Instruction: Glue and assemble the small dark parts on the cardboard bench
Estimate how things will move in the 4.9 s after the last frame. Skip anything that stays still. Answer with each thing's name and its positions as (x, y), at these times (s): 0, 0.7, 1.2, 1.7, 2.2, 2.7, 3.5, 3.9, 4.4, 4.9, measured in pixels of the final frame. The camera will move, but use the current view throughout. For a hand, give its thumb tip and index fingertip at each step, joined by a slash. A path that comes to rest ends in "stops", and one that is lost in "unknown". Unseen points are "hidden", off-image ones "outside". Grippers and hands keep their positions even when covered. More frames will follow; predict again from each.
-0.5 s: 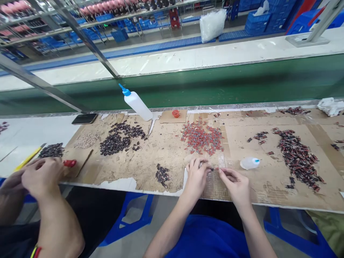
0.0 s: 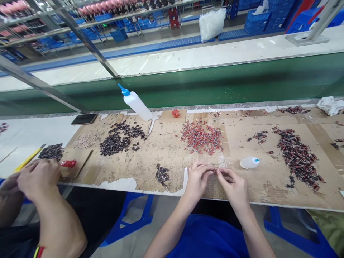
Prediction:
small clear glue bottle with blue tip: (249, 163) (249, 163) (249, 163) (249, 163) (239, 159) (249, 166) (233, 169) (233, 169) (250, 163) (245, 157)
small dark plastic part: (214, 171) (216, 175) (232, 177) hidden hidden hidden hidden hidden hidden hidden
small dark plastic part: hidden hidden hidden hidden (195, 164) (213, 169) (213, 170) (213, 169) (214, 170) (200, 162)
small red patterned part: (216, 170) (217, 174) (233, 176) hidden hidden hidden hidden hidden hidden hidden
left hand: (211, 170)/(216, 171) (215, 176)/(218, 175) (229, 178)/(234, 177) (159, 162)/(160, 161) (192, 164)/(193, 165) (213, 173)/(215, 169) (211, 171)/(213, 169) (211, 171)/(213, 169) (211, 171)/(213, 169) (183, 149)/(186, 149)
right hand: (216, 171)/(216, 173) (219, 177)/(215, 176) (233, 181)/(232, 177) unknown

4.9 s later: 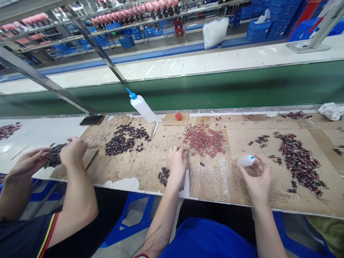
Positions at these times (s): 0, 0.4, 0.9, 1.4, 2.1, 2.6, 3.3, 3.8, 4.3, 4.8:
small clear glue bottle with blue tip: (246, 161) (246, 160) (246, 160) (246, 160) (246, 160) (246, 160) (246, 160) (249, 163) (247, 168) (235, 171)
small dark plastic part: (202, 164) (203, 164) (204, 164) (211, 172) (216, 173) (217, 176) (271, 165) hidden hidden hidden
small red patterned part: hidden (211, 166) (221, 168) (214, 171) (217, 172) (218, 175) (271, 165) hidden hidden hidden
left hand: (185, 151)/(188, 151) (207, 164)/(211, 167) (199, 165)/(205, 164) (207, 168)/(212, 172) (213, 173)/(217, 174) (215, 176)/(218, 176) (168, 166)/(173, 163) (177, 165)/(183, 166) (213, 176)/(216, 177) (211, 176)/(213, 171)
right hand: (238, 163)/(254, 155) (223, 178)/(228, 172) (222, 172)/(220, 169) (216, 174)/(215, 174) (217, 175)/(215, 175) (219, 177)/(218, 172) (266, 170)/(272, 163) (239, 162)/(247, 160) (239, 170)/(243, 164) (231, 168)/(232, 173)

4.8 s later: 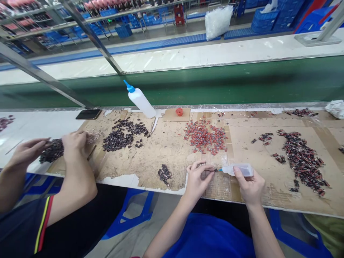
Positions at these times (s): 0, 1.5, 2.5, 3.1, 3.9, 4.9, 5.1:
small clear glue bottle with blue tip: (238, 170) (249, 159) (248, 162) stops
small dark plastic part: (215, 170) (216, 171) (217, 171) (216, 172) (220, 172) (235, 175) hidden
small red patterned part: hidden hidden (220, 168) (226, 165) (221, 172) (237, 175) hidden
left hand: (212, 173)/(214, 169) (211, 172)/(213, 168) (210, 166)/(216, 170) (212, 172)/(216, 171) (217, 174)/(222, 173) (219, 173)/(219, 165) (168, 163)/(170, 158)
right hand: (234, 167)/(234, 171) (245, 164)/(254, 165) (222, 171)/(220, 170) (224, 171)/(223, 167) (222, 174)/(221, 173) (239, 177)/(238, 174) unknown

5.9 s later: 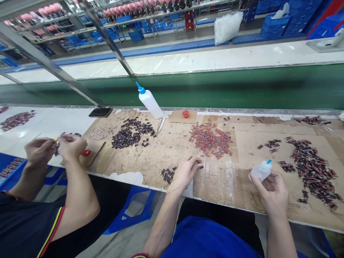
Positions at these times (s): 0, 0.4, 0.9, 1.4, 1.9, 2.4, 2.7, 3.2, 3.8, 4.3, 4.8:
small clear glue bottle with blue tip: (261, 171) (267, 178) (259, 178) (252, 175) (242, 174) (242, 173) (241, 173) (253, 172) (253, 168) stops
small dark plastic part: hidden (204, 166) (210, 166) (215, 166) (219, 171) (219, 171) (219, 171) (219, 172) (219, 171) (219, 172) (224, 174)
left hand: (199, 164)/(203, 164) (204, 166)/(208, 168) (222, 171)/(218, 175) (214, 168)/(217, 167) (215, 173)/(218, 168) (216, 173)/(218, 171) (216, 173)/(218, 170) (216, 173)/(218, 169) (203, 159)/(206, 161) (218, 174)/(222, 170) (218, 174)/(224, 174)
right hand: (249, 175)/(259, 173) (266, 176)/(264, 176) (258, 175)/(255, 177) (250, 172)/(249, 178) (237, 170)/(238, 173) (239, 169)/(239, 173) (237, 170)/(238, 173) (251, 169)/(251, 172) (245, 176)/(272, 174) (232, 175)/(231, 172) (229, 176)/(226, 176)

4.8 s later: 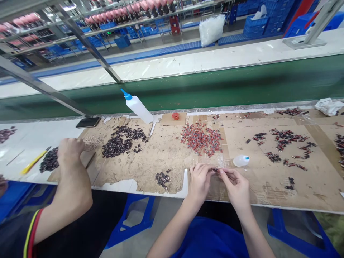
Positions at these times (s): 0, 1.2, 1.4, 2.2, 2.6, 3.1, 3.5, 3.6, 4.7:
small clear glue bottle with blue tip: (241, 161) (241, 161) (241, 161) (241, 161) (241, 161) (241, 161) (242, 165) (240, 166) (242, 169)
small dark plastic part: (216, 170) (219, 173) (220, 174) (221, 177) (224, 179) (266, 169) (266, 173) stops
small dark plastic part: hidden hidden hidden hidden hidden (197, 172) (213, 174) (214, 174) (214, 168)
small red patterned part: (218, 169) (220, 172) (221, 173) (222, 176) (225, 178) (267, 169) (266, 173) stops
left hand: (211, 171)/(216, 170) (217, 174)/(217, 169) (216, 175)/(218, 171) (221, 179)/(218, 171) (225, 182)/(220, 173) (194, 174)/(199, 171) (208, 174)/(212, 175) (209, 175)/(213, 175) (211, 170)/(214, 166)
right hand: (220, 171)/(219, 171) (221, 174)/(219, 172) (222, 176)/(220, 173) (226, 181)/(220, 177) (228, 182)/(223, 178) (259, 170)/(264, 163) (234, 170)/(241, 165) (233, 171)/(241, 167) (239, 165)/(238, 169)

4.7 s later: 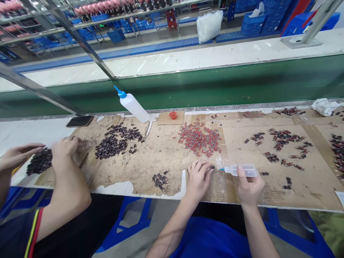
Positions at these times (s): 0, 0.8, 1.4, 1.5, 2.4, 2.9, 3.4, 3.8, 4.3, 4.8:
small clear glue bottle with blue tip: (241, 170) (231, 167) (232, 166) (233, 166) (240, 155) stops
left hand: (210, 170)/(213, 166) (209, 171)/(212, 164) (209, 170)/(211, 164) (209, 170)/(211, 164) (196, 155)/(199, 158) (220, 173)/(222, 173) (209, 170)/(212, 168) (212, 171)/(217, 169) (214, 172)/(220, 173) (215, 175)/(219, 173)
right hand: (238, 165)/(237, 170) (227, 163)/(228, 166) (229, 162)/(229, 166) (230, 162)/(230, 166) (235, 161)/(255, 155) (222, 173)/(222, 171) (228, 172)/(224, 169) (223, 173)/(219, 172) (220, 174)/(216, 172) (220, 176)/(216, 175)

